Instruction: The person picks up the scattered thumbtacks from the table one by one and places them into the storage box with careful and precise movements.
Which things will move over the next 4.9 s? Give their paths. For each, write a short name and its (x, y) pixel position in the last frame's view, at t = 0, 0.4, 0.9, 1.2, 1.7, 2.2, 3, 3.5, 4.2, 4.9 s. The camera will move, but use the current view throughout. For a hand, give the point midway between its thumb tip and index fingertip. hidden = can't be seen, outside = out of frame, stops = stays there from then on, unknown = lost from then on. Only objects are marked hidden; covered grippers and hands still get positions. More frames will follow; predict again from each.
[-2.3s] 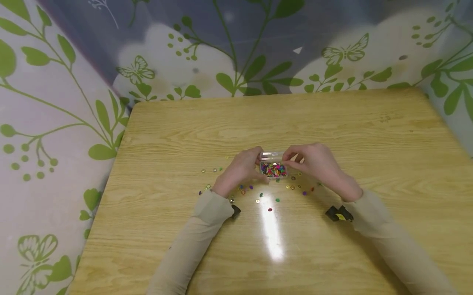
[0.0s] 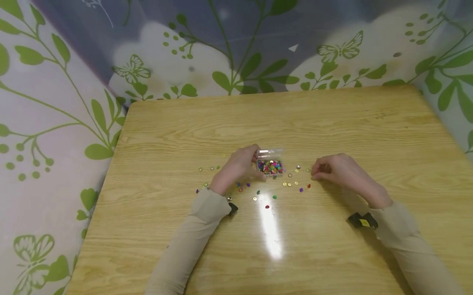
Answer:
green thumbtack: (312, 176) (309, 163) (290, 160) (281, 158) hidden hidden hidden hidden hidden hidden
pale gold thumbtack: hidden hidden (321, 179) (321, 179) (321, 179) (321, 179) (319, 179) (304, 169) (279, 160) hidden
right hand: (309, 175) (307, 163) (289, 160) (281, 158) (279, 158) (311, 169) (315, 175) (301, 169) (279, 161) (302, 157)

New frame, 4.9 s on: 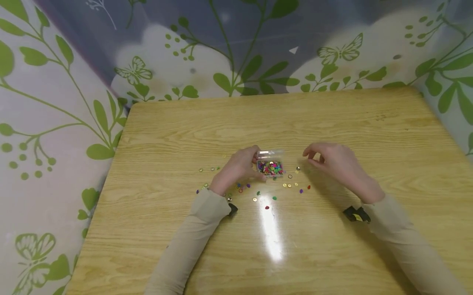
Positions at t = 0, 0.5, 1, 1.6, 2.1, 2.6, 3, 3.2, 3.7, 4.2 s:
pale gold thumbtack: (308, 171) (307, 171) (304, 163) (284, 160) hidden hidden hidden hidden hidden hidden
red thumbtack: (309, 187) (309, 187) (309, 187) (309, 187) (309, 187) (309, 187) (307, 189) (303, 182) (292, 168) (281, 161)
right hand: (302, 158) (305, 170) (304, 164) (284, 160) (279, 162) (300, 179) (304, 188) (303, 180) (291, 168) (279, 162)

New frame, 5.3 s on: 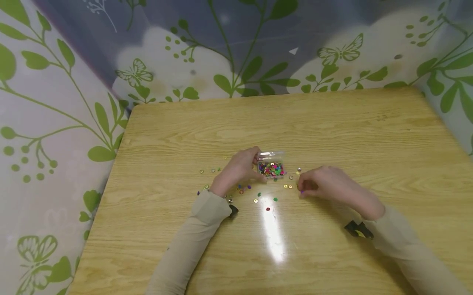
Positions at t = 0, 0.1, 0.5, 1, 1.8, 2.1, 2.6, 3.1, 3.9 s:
purple thumbtack: (302, 193) (302, 193) (301, 188) (290, 172) hidden hidden hidden hidden hidden
silver thumbtack: (299, 170) (299, 170) (299, 170) (299, 170) (299, 170) (299, 170) (299, 169) (297, 160) (270, 160)
right hand: (298, 193) (298, 193) (299, 186) (288, 172) (291, 158) (299, 163) (298, 167) (297, 160) (271, 161)

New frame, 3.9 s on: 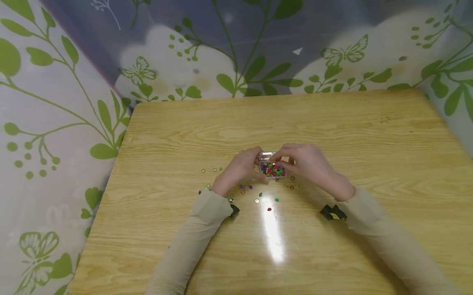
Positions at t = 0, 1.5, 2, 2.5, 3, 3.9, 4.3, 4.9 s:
gold thumbtack: hidden (297, 164) (284, 162) hidden hidden hidden hidden hidden
gold thumbtack: (299, 186) (299, 186) (299, 186) (299, 186) (297, 186) (286, 169) (277, 166) hidden
right hand: (273, 162) (296, 165) (283, 161) (286, 165) (295, 186) (287, 169) (276, 167) (290, 168)

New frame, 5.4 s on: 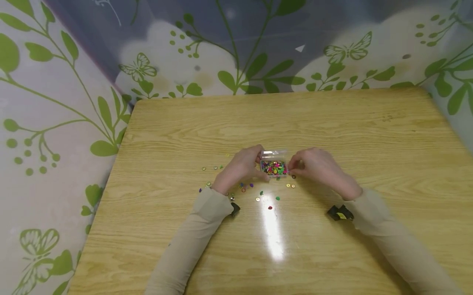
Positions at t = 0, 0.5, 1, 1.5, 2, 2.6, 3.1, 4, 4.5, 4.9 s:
pink thumbtack: (289, 172) (290, 166) (285, 161) hidden hidden hidden hidden hidden hidden hidden
silver thumbtack: (294, 177) (294, 177) (294, 177) (294, 177) (294, 169) (288, 164) hidden hidden hidden hidden
gold thumbtack: (293, 186) (293, 186) (293, 186) (293, 186) (293, 186) (293, 186) (293, 186) (291, 181) (288, 170) (274, 162)
right hand: (288, 171) (292, 167) (284, 162) (293, 175) (294, 169) (286, 165) (285, 160) (291, 181) (286, 170) (275, 164)

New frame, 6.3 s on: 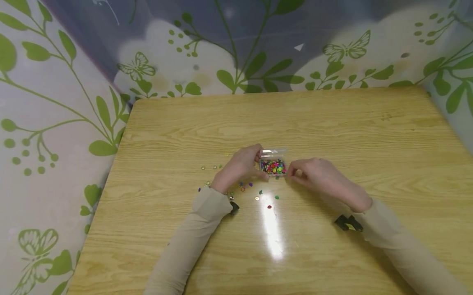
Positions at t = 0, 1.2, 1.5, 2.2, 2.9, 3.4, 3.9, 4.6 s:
gold thumbtack: (287, 178) (276, 158) hidden hidden hidden hidden hidden hidden
yellow thumbtack: (227, 153) (227, 153) (227, 153) hidden hidden (227, 155) (246, 160) (267, 163)
left hand: (265, 168) (265, 169) (265, 168) (265, 167) (236, 142) (228, 154) (246, 158) (267, 164)
right hand: (287, 176) (275, 159) (273, 161) stops

